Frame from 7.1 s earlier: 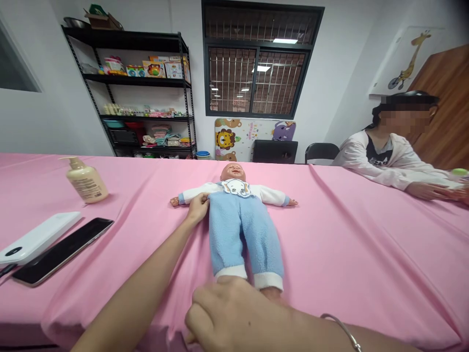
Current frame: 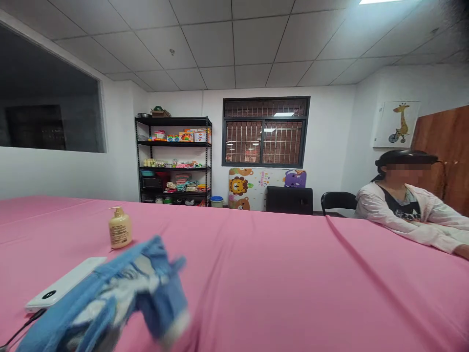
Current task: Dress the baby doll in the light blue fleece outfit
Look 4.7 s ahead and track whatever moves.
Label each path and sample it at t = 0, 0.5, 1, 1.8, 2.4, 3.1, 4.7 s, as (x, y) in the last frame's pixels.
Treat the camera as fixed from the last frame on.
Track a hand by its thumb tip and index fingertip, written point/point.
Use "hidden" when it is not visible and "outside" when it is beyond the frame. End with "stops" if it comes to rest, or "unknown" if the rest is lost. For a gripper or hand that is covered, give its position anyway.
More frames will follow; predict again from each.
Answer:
baby doll in white top: hidden hidden (261, 315) (249, 256) (247, 254) (256, 260) (254, 259)

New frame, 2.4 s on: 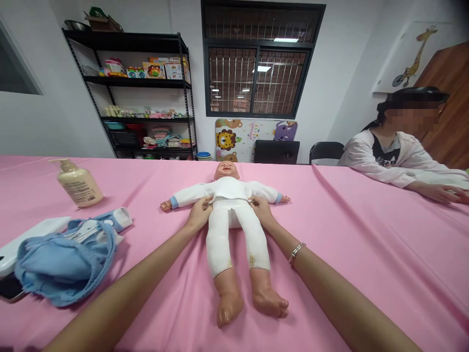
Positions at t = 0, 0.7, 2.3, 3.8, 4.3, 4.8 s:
light blue fleece overalls: (70, 260) (70, 260) hidden hidden (230, 334) (251, 299)
left hand: (215, 206)/(215, 198) (210, 213)/(213, 211) unknown
right hand: (249, 203)/(246, 202) (269, 211)/(265, 213) unknown

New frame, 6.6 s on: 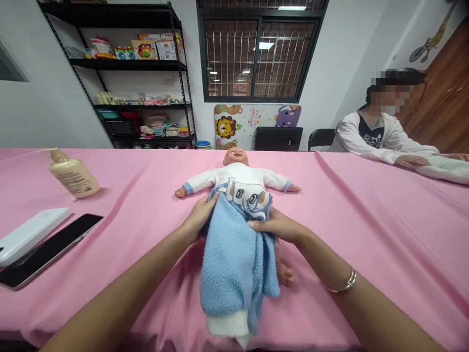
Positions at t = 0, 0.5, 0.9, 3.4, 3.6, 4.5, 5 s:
baby doll in white top: (238, 180) (239, 179) (239, 179) (243, 190) (243, 190) (240, 188) (243, 176)
light blue fleece overalls: (234, 254) (238, 245) (235, 248) (237, 243) (242, 241) (242, 247) (231, 225)
left hand: (223, 193)/(227, 192) (227, 208)/(229, 204) (221, 199)/(222, 192) (240, 213)/(230, 177) (234, 219)/(246, 220) (247, 226)/(254, 222) (246, 185)/(238, 187)
right hand: (247, 228)/(240, 208) (250, 214)/(244, 209) (245, 226)/(238, 203) (264, 196)/(249, 206) (258, 203)/(262, 192) (246, 199)/(256, 181) (253, 204)/(246, 198)

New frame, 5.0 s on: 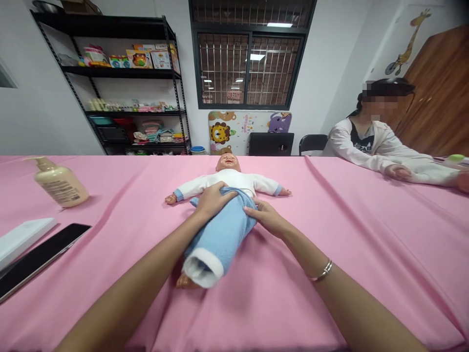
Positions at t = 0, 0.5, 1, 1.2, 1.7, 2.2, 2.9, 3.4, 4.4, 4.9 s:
baby doll in white top: (234, 181) (232, 184) (231, 194) (230, 197) (229, 203) (234, 197) (235, 207) (235, 203) (236, 210) (238, 209)
light blue fleece overalls: (224, 230) (238, 223) (234, 222) (233, 225) (233, 231) (237, 221) (239, 234) (239, 229) (241, 233) (244, 235)
left hand: (238, 190)/(230, 192) (237, 199)/(239, 196) (212, 207)/(212, 198) (211, 201)/(213, 199) (211, 202)/(209, 205) unknown
right hand: (244, 209)/(238, 203) (253, 195)/(252, 197) (258, 203)/(254, 196) (251, 200)/(245, 203) (256, 203)/(256, 203) (260, 194)/(253, 195) (255, 197)/(258, 202) (263, 191)/(257, 191) (265, 202)/(262, 199) (269, 179)/(274, 182)

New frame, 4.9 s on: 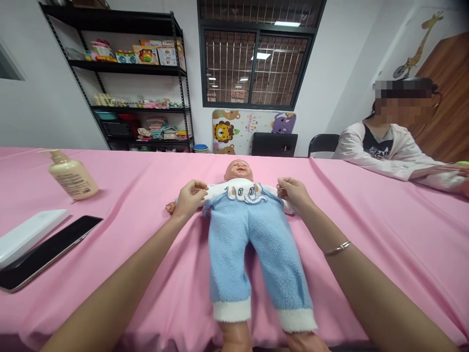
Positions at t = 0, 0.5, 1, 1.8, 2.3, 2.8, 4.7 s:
light blue fleece overalls: (250, 233) (244, 239) (238, 244) (242, 234) (241, 235) (249, 238) (249, 236)
right hand: (276, 179)/(280, 182) (183, 209)/(178, 209) (194, 185)/(188, 172) (209, 180)/(213, 181) (225, 176)/(225, 172) (246, 168)/(250, 164) (276, 218)/(273, 219)

